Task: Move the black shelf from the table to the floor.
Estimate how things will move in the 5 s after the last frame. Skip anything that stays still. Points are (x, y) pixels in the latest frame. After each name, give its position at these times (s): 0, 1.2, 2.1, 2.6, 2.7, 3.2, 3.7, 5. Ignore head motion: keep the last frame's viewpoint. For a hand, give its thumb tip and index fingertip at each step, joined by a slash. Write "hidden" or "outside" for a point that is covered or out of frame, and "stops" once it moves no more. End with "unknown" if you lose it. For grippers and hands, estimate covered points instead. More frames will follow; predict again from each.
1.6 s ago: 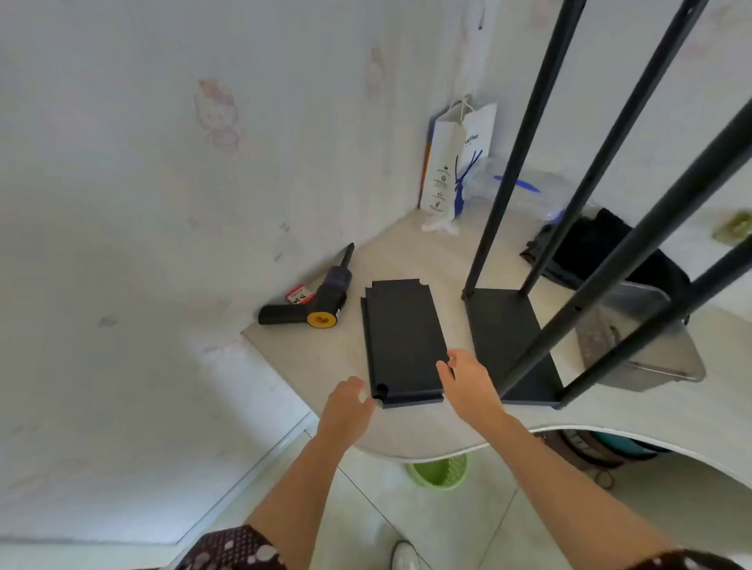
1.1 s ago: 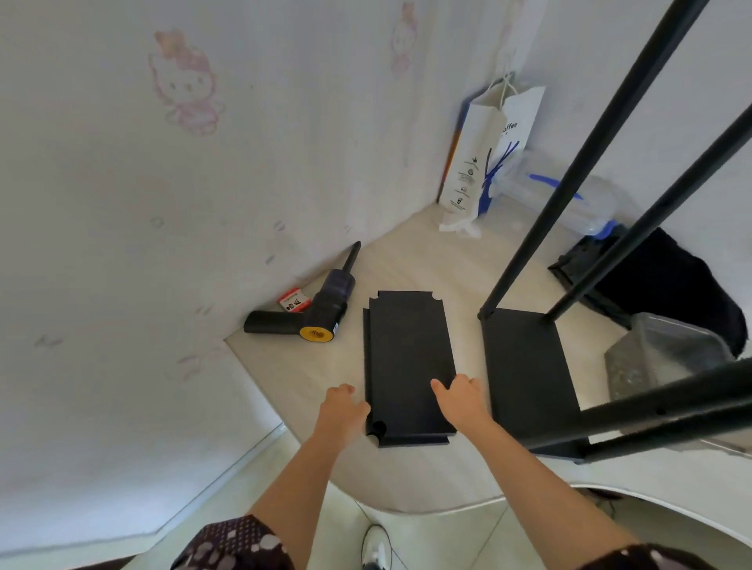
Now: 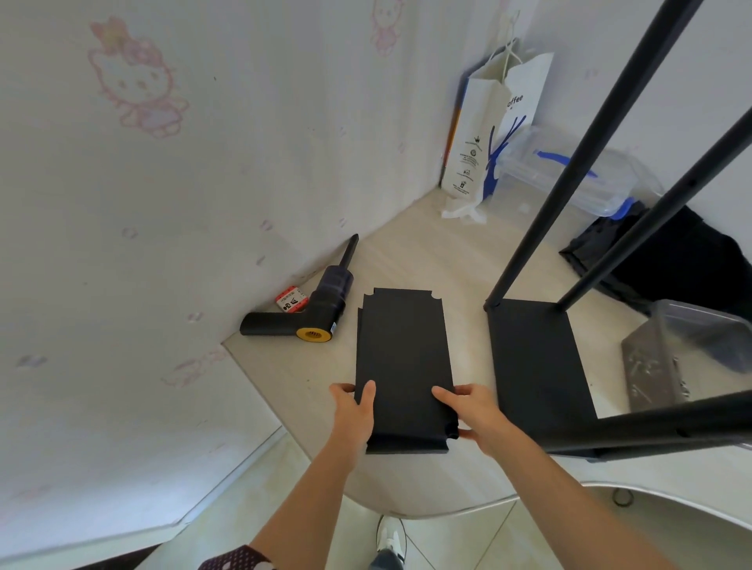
stack of black shelf panels: (405, 368) outside outside outside outside outside outside outside
left hand: (366, 381)/(355, 389) outside outside outside outside outside outside outside
right hand: (432, 391)/(446, 394) outside unknown

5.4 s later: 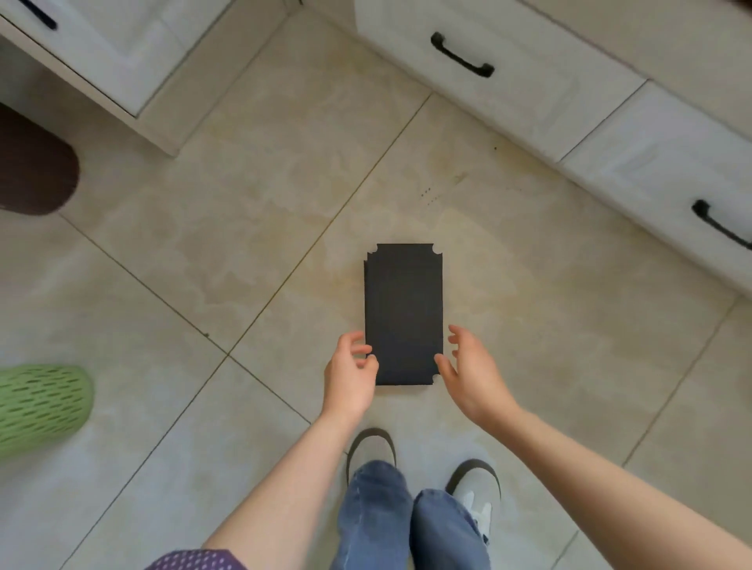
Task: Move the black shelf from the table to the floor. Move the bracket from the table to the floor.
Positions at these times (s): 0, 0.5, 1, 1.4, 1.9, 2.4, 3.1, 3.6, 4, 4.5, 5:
left hand: (367, 357)/(363, 334) (164, 569)/(166, 510) unknown
right hand: (439, 355)/(451, 326) (334, 552)/(335, 426) unknown

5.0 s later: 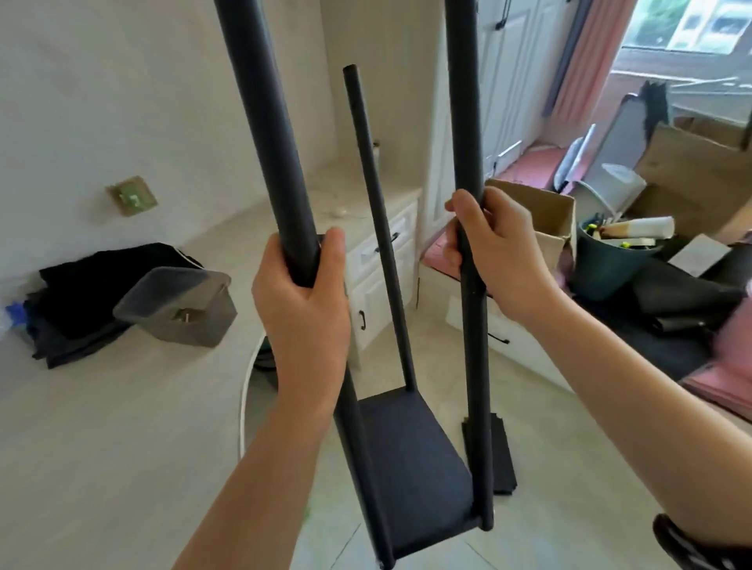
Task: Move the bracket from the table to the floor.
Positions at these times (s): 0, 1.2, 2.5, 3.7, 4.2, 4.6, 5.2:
black four-pole bracket frame: (414, 470) (647, 415) (649, 486) (614, 477) stops
left hand: (336, 225)/(329, 255) outside (675, 388)/(672, 379) (638, 459)/(632, 453) (636, 493)/(632, 481) (641, 501)/(628, 492) (687, 493)/(678, 472)
right hand: (456, 191)/(453, 215) outside (750, 392)/(748, 377) (708, 481)/(708, 470) (713, 514)/(713, 502) (709, 521)/(706, 508) outside

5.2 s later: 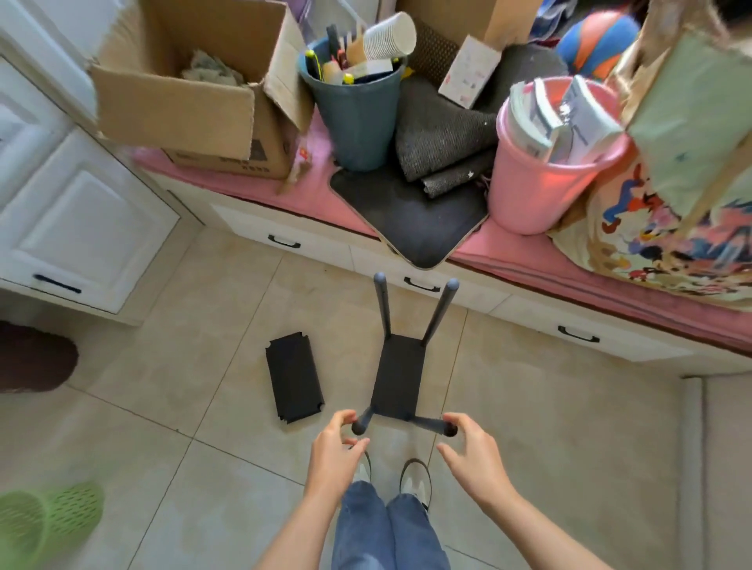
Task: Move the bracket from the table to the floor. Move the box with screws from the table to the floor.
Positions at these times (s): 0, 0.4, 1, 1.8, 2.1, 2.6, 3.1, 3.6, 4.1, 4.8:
left hand: (365, 440)/(358, 417) (281, 463)/(286, 460) outside outside outside outside outside outside outside outside
right hand: (442, 445)/(440, 417) (389, 448)/(379, 423) (19, 496)/(31, 476) outside outside outside outside outside outside outside

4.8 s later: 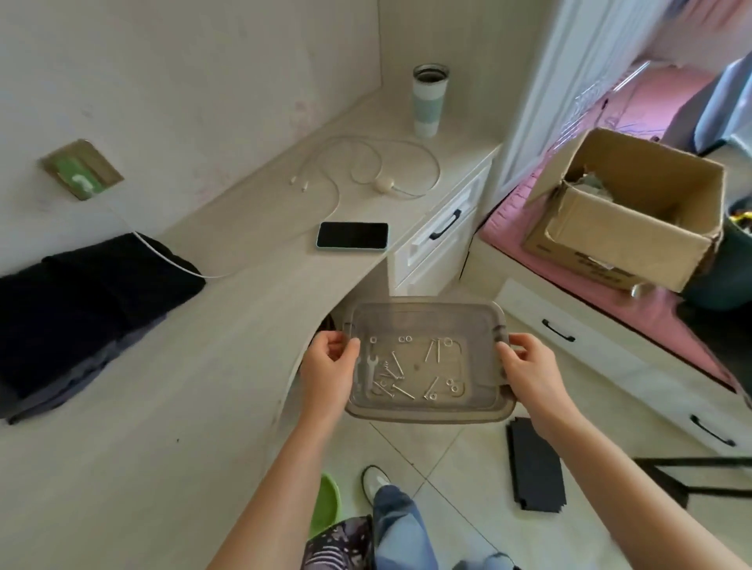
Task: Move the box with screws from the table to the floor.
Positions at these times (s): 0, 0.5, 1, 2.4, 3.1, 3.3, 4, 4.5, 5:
translucent gray box with screws: (428, 360) (678, 468) outside outside outside outside outside outside outside
left hand: (353, 339)/(347, 339) (596, 431)/(590, 415) outside outside outside outside outside outside outside
right hand: (501, 340)/(499, 337) outside outside outside outside outside outside outside outside

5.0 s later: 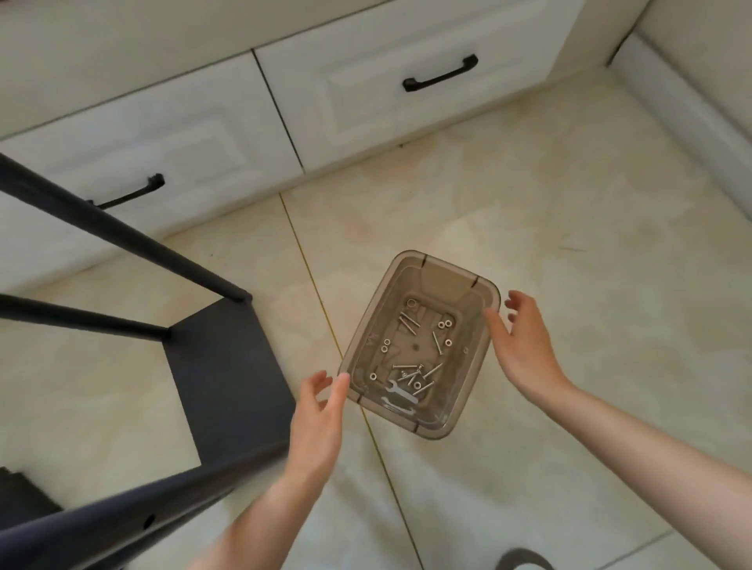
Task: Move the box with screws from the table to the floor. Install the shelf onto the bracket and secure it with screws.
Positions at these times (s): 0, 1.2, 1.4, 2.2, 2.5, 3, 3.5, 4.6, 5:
black four-pole bracket frame: (229, 382) (229, 382) (229, 382) (229, 382) (228, 403) (224, 407) (231, 407) (205, 411) (216, 418)
translucent gray box with screws: (418, 343) (424, 322) stops
left hand: (345, 371)/(332, 368) (375, 378)/(387, 369) (380, 384)/(357, 357) outside outside/(37, 530) (72, 569)/(52, 547) outside outside outside
right hand: (486, 311)/(508, 295) (465, 319)/(472, 296) (463, 321)/(475, 301) (235, 497)/(229, 440) (99, 567)/(97, 478) (87, 557)/(86, 502) (102, 475)/(76, 435) outside outside/(43, 537)

